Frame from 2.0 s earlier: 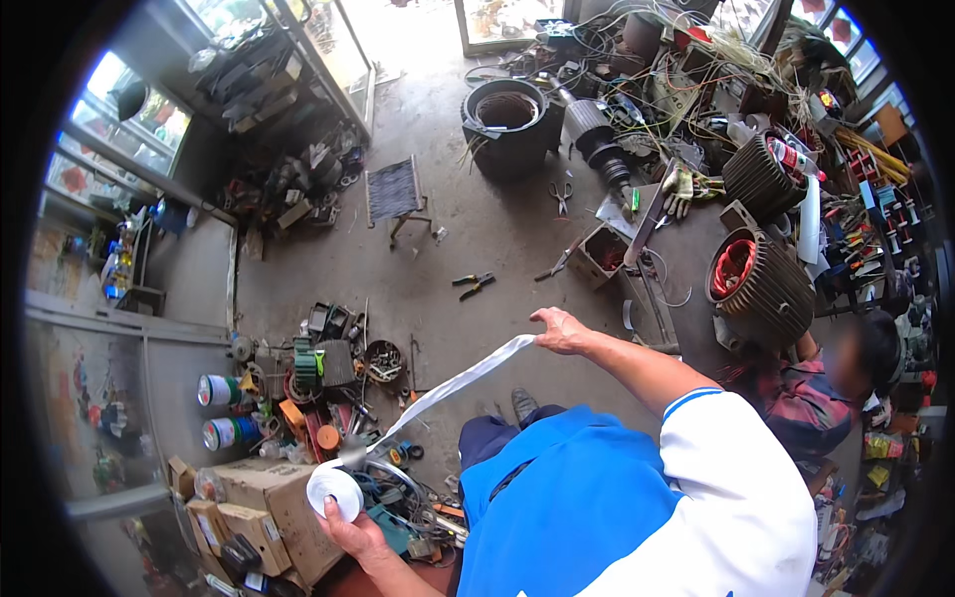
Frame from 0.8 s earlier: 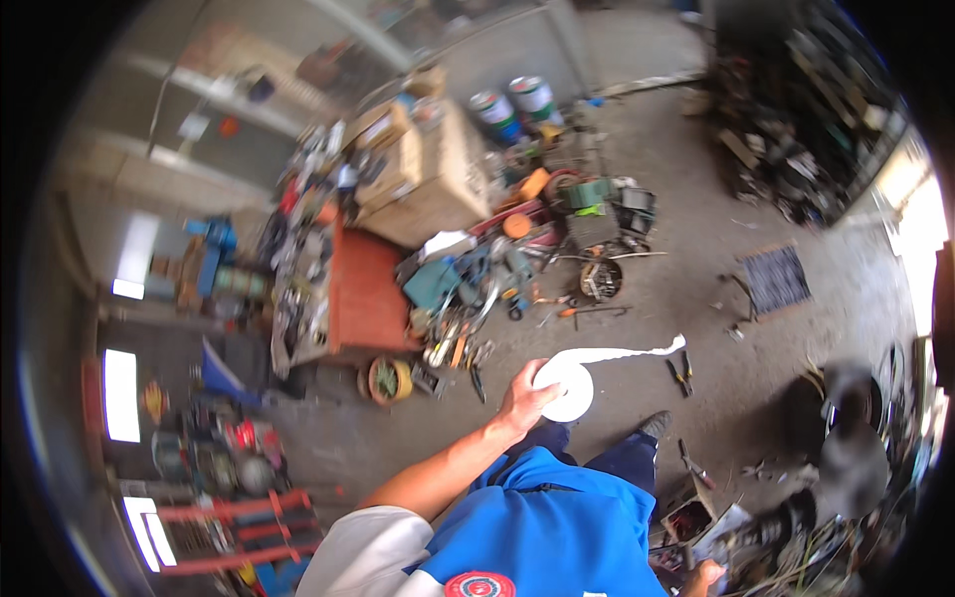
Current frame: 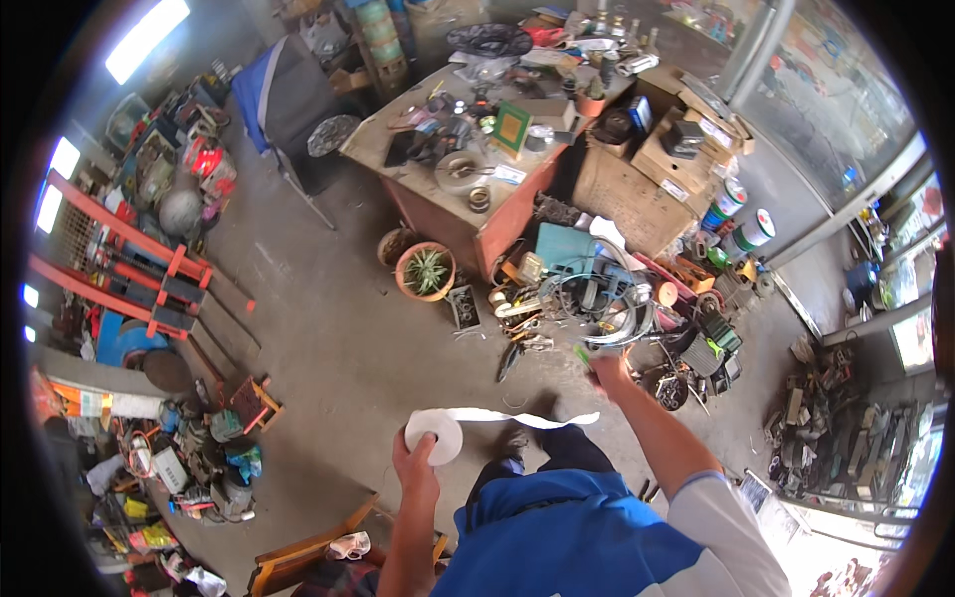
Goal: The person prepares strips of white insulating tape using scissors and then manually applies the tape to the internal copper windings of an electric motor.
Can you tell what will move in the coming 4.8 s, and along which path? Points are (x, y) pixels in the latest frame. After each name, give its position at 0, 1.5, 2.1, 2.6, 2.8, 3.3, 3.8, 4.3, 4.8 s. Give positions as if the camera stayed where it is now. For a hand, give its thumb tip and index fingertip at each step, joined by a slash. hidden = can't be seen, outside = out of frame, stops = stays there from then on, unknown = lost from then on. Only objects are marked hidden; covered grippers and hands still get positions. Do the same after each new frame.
roll of white tape: (433, 437) (560, 388) (671, 346) (760, 383) (794, 420) (806, 482) (826, 550) outside outside
left hand: (429, 436)/(417, 420) (567, 386)/(572, 362) (682, 341)/(676, 326) (767, 383)/(766, 372) (797, 422)/(801, 412) (809, 484)/(814, 474) (827, 553)/(833, 543) outside outside
right hand: (588, 359)/(588, 373) (655, 398)/(647, 406) (744, 540)/(737, 539) (731, 574)/(726, 571) outside outside outside outside (675, 592)/(664, 593)

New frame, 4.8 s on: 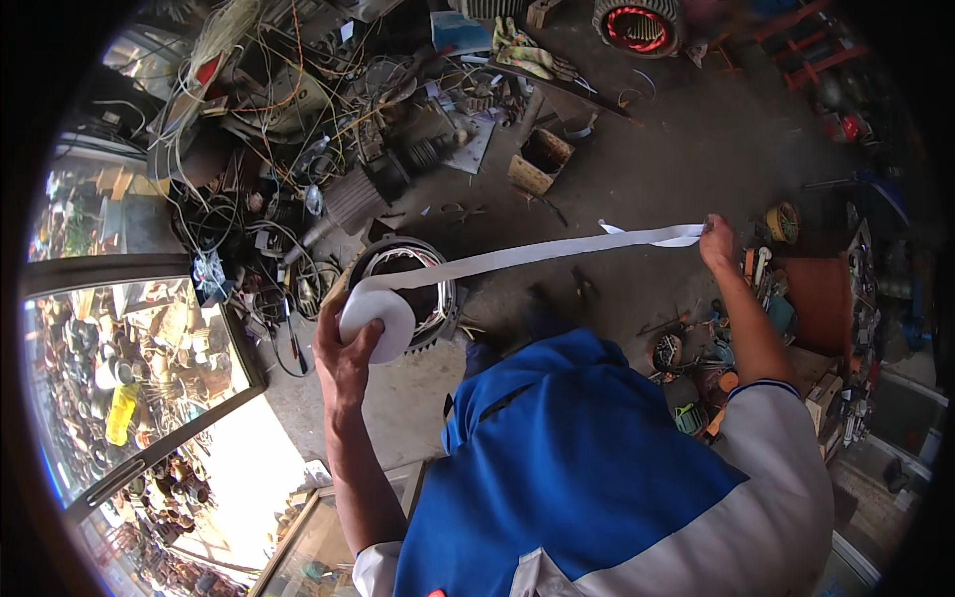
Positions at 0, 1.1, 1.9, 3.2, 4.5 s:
roll of white tape: (376, 324) (449, 286) (416, 289) (535, 269) (587, 242)
left hand: (380, 322)/(355, 295) (461, 277)/(437, 248) (427, 284)/(401, 243) (559, 271)/(516, 220) (606, 239)/(578, 199)
right hand: (706, 224)/(709, 214) (696, 211)/(698, 189) (727, 203)/(733, 192) (643, 202)/(635, 214) (623, 192)/(600, 179)

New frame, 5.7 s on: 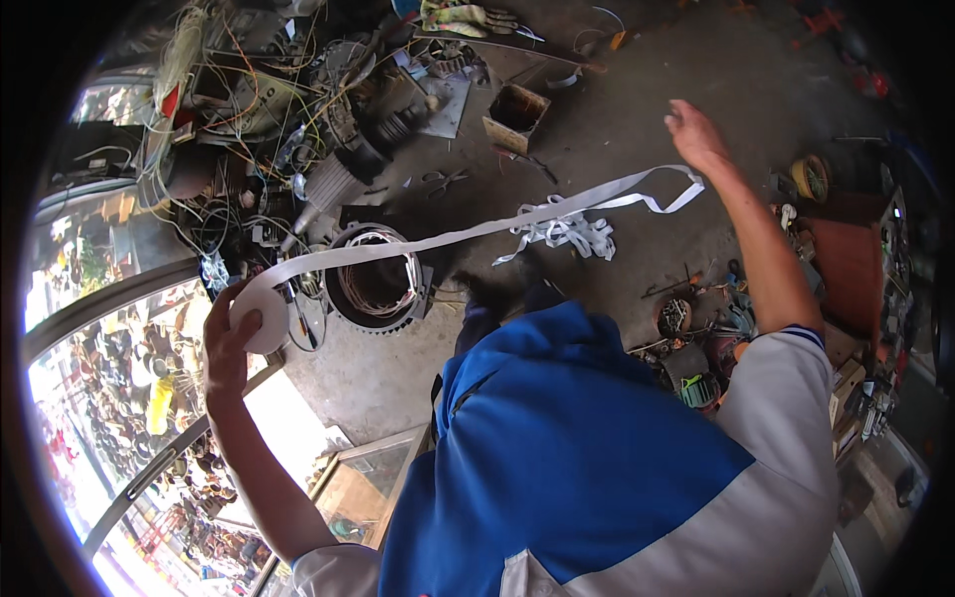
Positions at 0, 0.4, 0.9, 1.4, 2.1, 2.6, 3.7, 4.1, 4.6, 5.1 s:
roll of white tape: (258, 318) (265, 291) (404, 272) (326, 299) (393, 302) (387, 263) hidden hidden hidden (475, 300)
large metal scissors: (443, 181) (443, 181) (443, 181) (443, 181) (443, 181) (443, 181) (443, 181) (443, 181) (447, 182) (411, 209)
left hand: (256, 315)/(249, 281) (261, 288)/(256, 246) (422, 274)/(420, 222) (329, 297)/(329, 264) (398, 303)/(405, 276) (389, 261)/(399, 232) (506, 311)/(506, 300) (496, 325)/(501, 314) (487, 318)/(494, 313) (477, 298)/(479, 287)
right hand: (670, 116)/(671, 101) (593, 137)/(599, 138) (447, 227)/(436, 220) (538, 172)/(527, 141) (465, 236)/(450, 208) (424, 228)/(437, 226) (471, 220)/(476, 220) (448, 193)/(451, 199) (457, 187)/(462, 188) (426, 209)/(428, 209)

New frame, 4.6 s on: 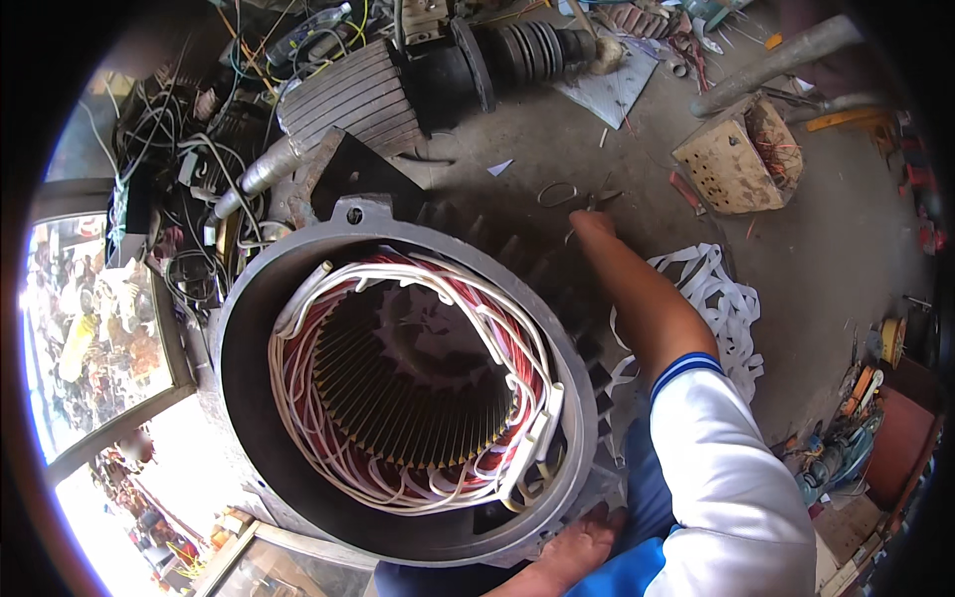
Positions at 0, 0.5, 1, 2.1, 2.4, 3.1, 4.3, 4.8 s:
roll of white tape: hidden (621, 516) (586, 596) outside outside outside outside (707, 573)
long strip of white tape: hidden hidden hidden hidden hidden (773, 568) (790, 560) (814, 500)
large metal scissors: (579, 200) (864, 316) outside hidden hidden outside (557, 508) (557, 508)
left hand: (610, 532)/(619, 515) (634, 520)/(638, 488) outside/(619, 560) outside outside outside outside outside
right hand: (575, 215)/(578, 220) (777, 329)/(767, 321) (722, 568)/(750, 518) outside outside outside/(666, 566) outside (726, 575)/(738, 537)

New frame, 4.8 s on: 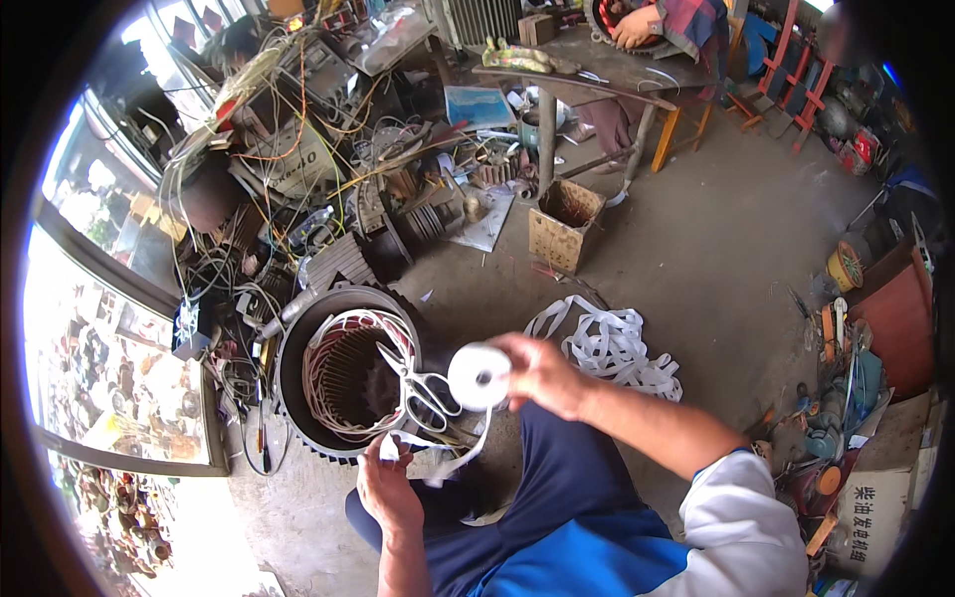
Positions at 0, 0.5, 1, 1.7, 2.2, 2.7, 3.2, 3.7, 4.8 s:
roll of white tape: (479, 376) (575, 93) hidden hidden hidden hidden hidden hidden hidden
long strip of white tape: (612, 346) (592, 312) (584, 314) (583, 313) (571, 319) (582, 317) stops
small open cardboard box: (567, 224) (567, 224) (567, 224) (566, 223) (560, 237) stops
left hand: (359, 458)/(389, 439) (516, 422)/(529, 432) (503, 416)/(514, 425) (497, 416)/(508, 426) stops
right hand: (494, 375)/(480, 346) (583, 101)/(585, 77) (550, 246)/(560, 252) (574, 237)/(575, 232) (545, 246)/(552, 240) (568, 234)/(563, 233) (588, 221)/(587, 215) (561, 225)/(561, 218) (573, 178)/(573, 178)

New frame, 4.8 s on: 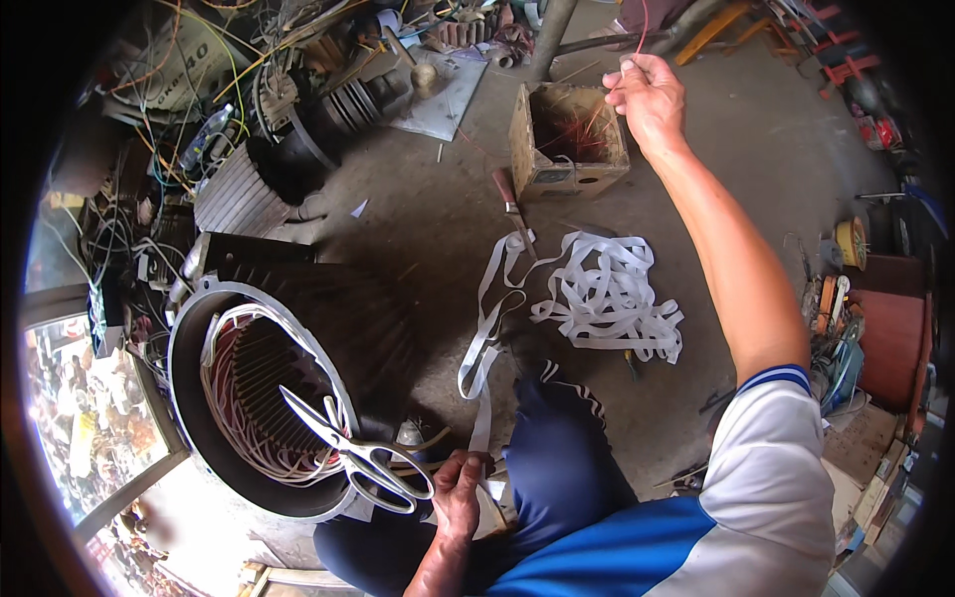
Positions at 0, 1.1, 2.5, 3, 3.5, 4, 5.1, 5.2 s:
long strip of white tape: (603, 294) (729, 507) (410, 596) (407, 582) (646, 554) (738, 479) (593, 372) (576, 377)
large metal scissors: (355, 452) (355, 452) (346, 453) (376, 404) (568, 550) (610, 412) (328, 372) (334, 366)
thin red wire: (637, 52) (625, 551) (378, 589) (379, 581) (426, 564) (430, 503) hidden hidden
left hand: (476, 456)/(490, 458) outside (384, 596)/(397, 575) (380, 583)/(389, 561) (407, 579)/(418, 546) (428, 538)/(451, 474) (412, 509)/(429, 502) (422, 505)/(438, 502)
right hand: (622, 62)/(618, 60) (645, 559)/(633, 555) (402, 484)/(388, 443) (409, 432)/(382, 364) (559, 575)/(547, 528) (588, 462)/(596, 404) (352, 387)/(350, 356) (353, 381)/(349, 349)

